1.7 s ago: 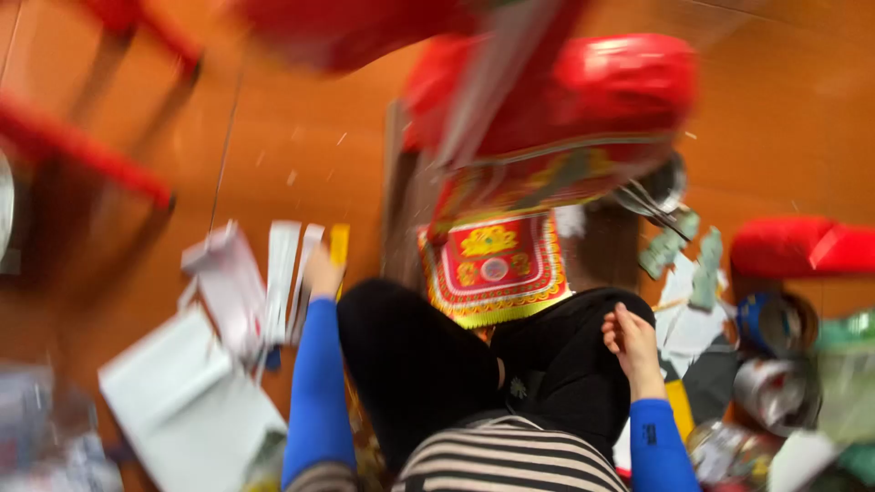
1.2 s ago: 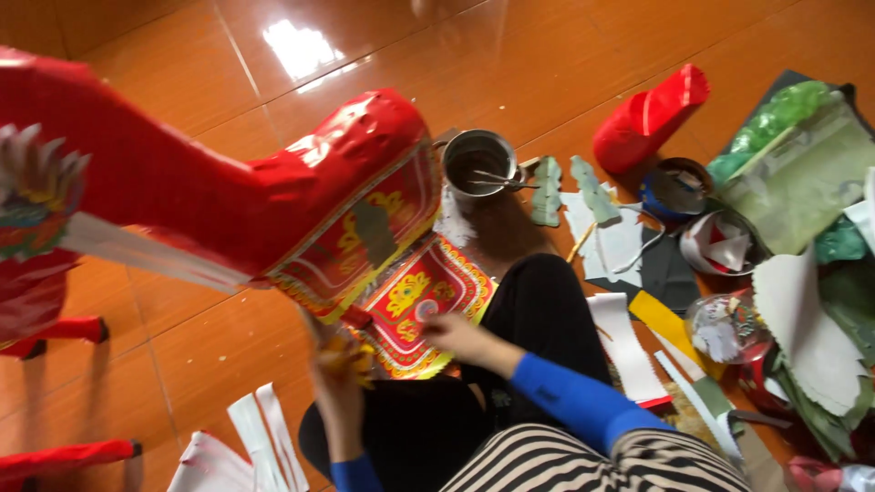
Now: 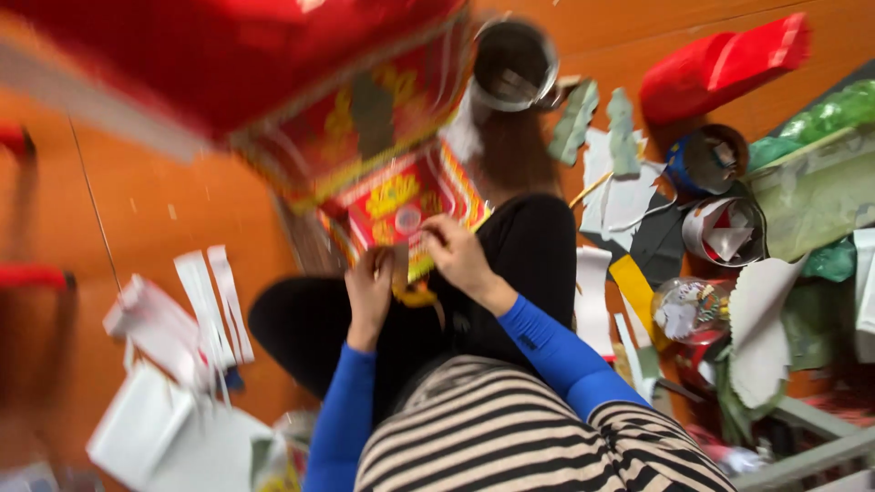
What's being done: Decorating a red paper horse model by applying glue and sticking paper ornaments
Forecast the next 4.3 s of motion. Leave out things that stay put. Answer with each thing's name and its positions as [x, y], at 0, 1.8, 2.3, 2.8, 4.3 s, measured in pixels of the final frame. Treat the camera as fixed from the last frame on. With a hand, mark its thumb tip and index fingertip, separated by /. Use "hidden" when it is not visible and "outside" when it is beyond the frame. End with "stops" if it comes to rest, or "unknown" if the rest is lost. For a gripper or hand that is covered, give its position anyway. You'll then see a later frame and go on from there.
yellow fringed paper mane: [413, 273] [424, 244] [413, 239] [435, 242] [402, 204]
flat yellow paper strip: [407, 280] hidden [257, 350] stops
thin glue brush stick: [555, 98] [555, 98] [555, 98] [555, 98] [510, 98]
right hand: [427, 239]/[420, 231] [432, 243]/[431, 221] [418, 246]/[421, 244] [430, 237]/[435, 214] [510, 149]/[514, 131]

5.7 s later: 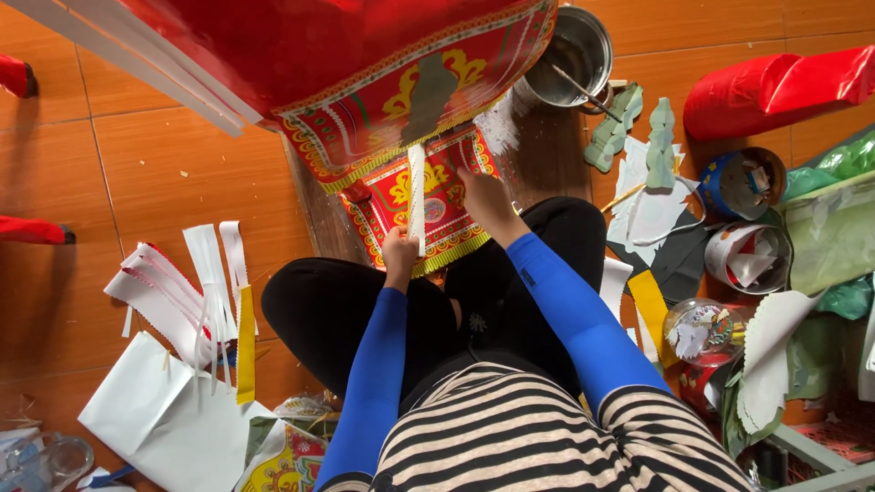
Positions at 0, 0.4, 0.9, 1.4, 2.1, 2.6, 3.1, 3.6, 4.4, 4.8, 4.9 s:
thin glue brush stick: [444, 160] [442, 223] [449, 263] [539, 194] [566, 148] [454, 210] [401, 194] [401, 171] [412, 215] [404, 208] [400, 195]
left hand: [420, 236]/[412, 227] [420, 235]/[411, 229] [412, 224]/[405, 218] [428, 221]/[415, 215] [429, 229]/[422, 225] [421, 217]/[416, 218] stops
right hand: [469, 187]/[457, 171] [475, 250]/[455, 223] [483, 285]/[465, 264] [539, 229]/[530, 210] [556, 171]/[544, 167] [480, 229]/[474, 218] [451, 218]/[432, 201] [438, 196]/[424, 179] [466, 241]/[441, 223] [452, 233]/[430, 215] [448, 227]/[428, 208]

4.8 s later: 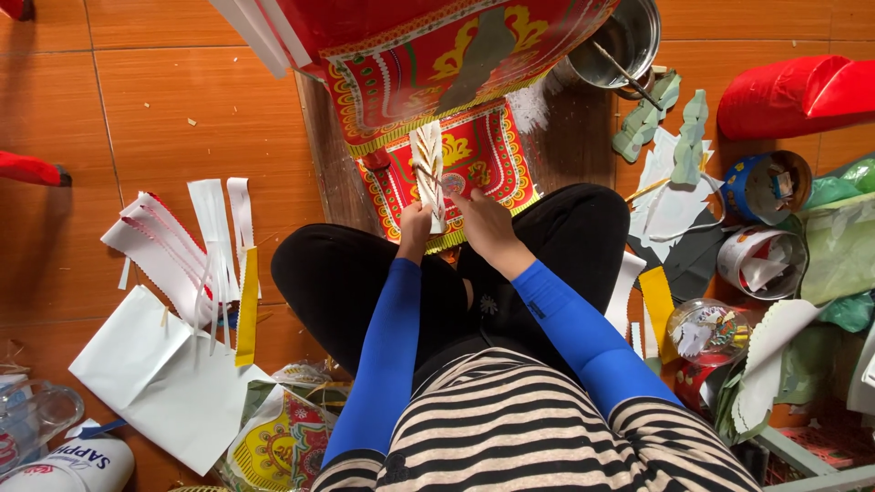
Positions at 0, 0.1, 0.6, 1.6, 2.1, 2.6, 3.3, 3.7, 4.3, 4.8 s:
yellow fringed paper mane: [429, 175] [428, 176] [430, 170] [425, 171] [431, 171] [436, 175] [449, 166] [449, 182] stops
thin glue brush stick: [435, 180] [432, 167] [439, 152] [451, 213] [477, 240] [493, 194] [524, 137] [626, 150] [669, 128] [669, 128]
left hand: [438, 201]/[436, 205] [435, 200]/[434, 200] [431, 204]/[437, 204] [426, 202]/[431, 201] [454, 218]/[439, 211] [435, 214]/[444, 214] [457, 229]/[447, 224] [454, 222]/[460, 216] [458, 224]/[462, 221] [458, 216]/[463, 218]
right hand: [471, 214]/[450, 192] [468, 207]/[449, 186] [464, 189]/[448, 165] [475, 249]/[462, 221] [502, 277]/[485, 256] [504, 230]/[490, 200] [505, 174]/[500, 141] [593, 183]/[599, 163] [491, 212]/[479, 198] [468, 225]/[467, 226]

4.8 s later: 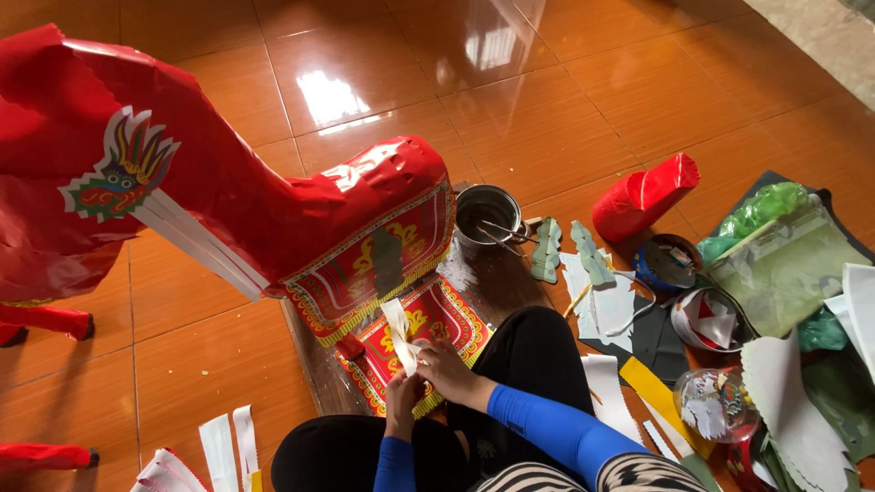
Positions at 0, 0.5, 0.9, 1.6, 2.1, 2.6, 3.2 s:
yellow fringed paper mane: [401, 338] [418, 373] [420, 385] [440, 388] [433, 386] [441, 370] [400, 344]
left hand: [416, 368]/[422, 369] [428, 378]/[420, 353] [416, 382]/[414, 364] [426, 420]/[425, 401] [435, 411]/[434, 354] [423, 425]/[422, 413] [335, 391]/[326, 374]
right hand: [421, 370]/[421, 372] [428, 372]/[422, 367] [431, 379]/[407, 363] [446, 382]/[433, 378] [445, 390]/[431, 392] [461, 357]/[445, 345] [464, 326]/[446, 310]

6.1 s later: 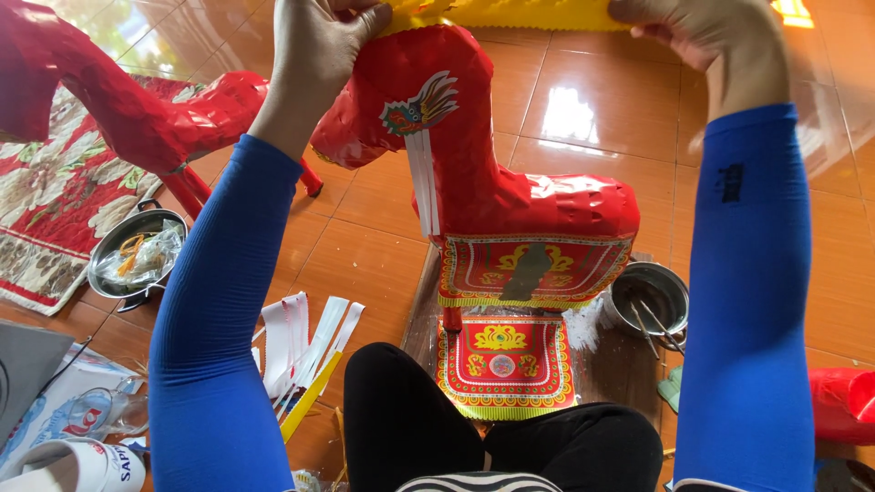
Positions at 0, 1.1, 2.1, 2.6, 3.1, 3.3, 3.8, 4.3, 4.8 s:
yellow fringed paper mane: [499, 11] [487, 46] [493, 45] [520, 40] [502, 35] [519, 42] [516, 84] stops
right hand: [614, 9]/[614, 2] [517, 122]/[515, 109] [498, 141]/[496, 127] [512, 136]/[512, 126] [513, 133]/[523, 100] [510, 153]/[536, 118] [555, 338]/[553, 330] [593, 383]/[588, 370] [598, 398]/[607, 377]

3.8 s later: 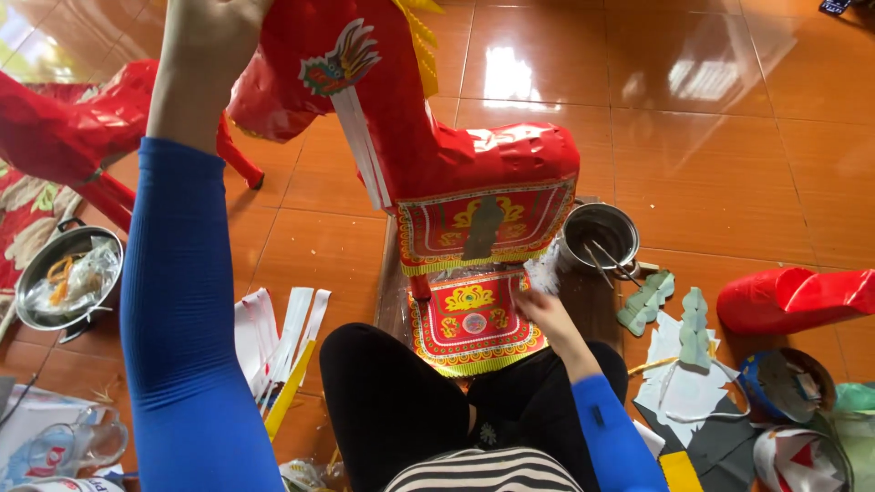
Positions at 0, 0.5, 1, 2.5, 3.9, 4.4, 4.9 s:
red paper horse model: [437, 164] [437, 164] [437, 164] [495, 133] [470, 183] [467, 180] [472, 177]
thin glue brush stick: [599, 265] [599, 265] [599, 265] [599, 265] [603, 267] [583, 268] [615, 211]
left hand: outside [301, 98]/[298, 90] [365, 252]/[360, 250] [370, 248]/[372, 242] [397, 299]/[386, 277] [401, 297]/[388, 271] [403, 289]/[399, 278]
right hand: [517, 300]/[514, 292] [559, 335]/[553, 323] [565, 348]/[571, 327] [431, 209]/[435, 197] [611, 277]/[611, 276] [582, 302]/[588, 290] [587, 273]/[593, 260]

